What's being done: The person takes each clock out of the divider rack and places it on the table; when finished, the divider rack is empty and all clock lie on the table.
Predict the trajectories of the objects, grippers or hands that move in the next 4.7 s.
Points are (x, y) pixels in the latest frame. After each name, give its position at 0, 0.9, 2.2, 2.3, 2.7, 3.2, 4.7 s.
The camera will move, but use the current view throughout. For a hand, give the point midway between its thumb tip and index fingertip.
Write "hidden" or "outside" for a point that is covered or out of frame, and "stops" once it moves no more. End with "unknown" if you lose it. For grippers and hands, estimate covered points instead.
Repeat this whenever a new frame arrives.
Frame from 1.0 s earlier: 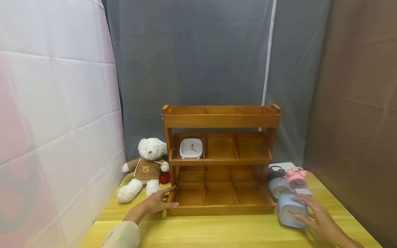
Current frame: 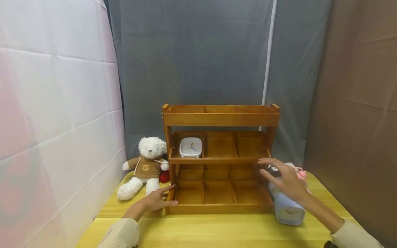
white square alarm clock: (190, 147) (189, 148) (192, 145) (196, 145) (215, 155) (247, 164) (316, 189)
right hand: (250, 167) (178, 142) (182, 140) (186, 140) (205, 150) (238, 158) (306, 183)

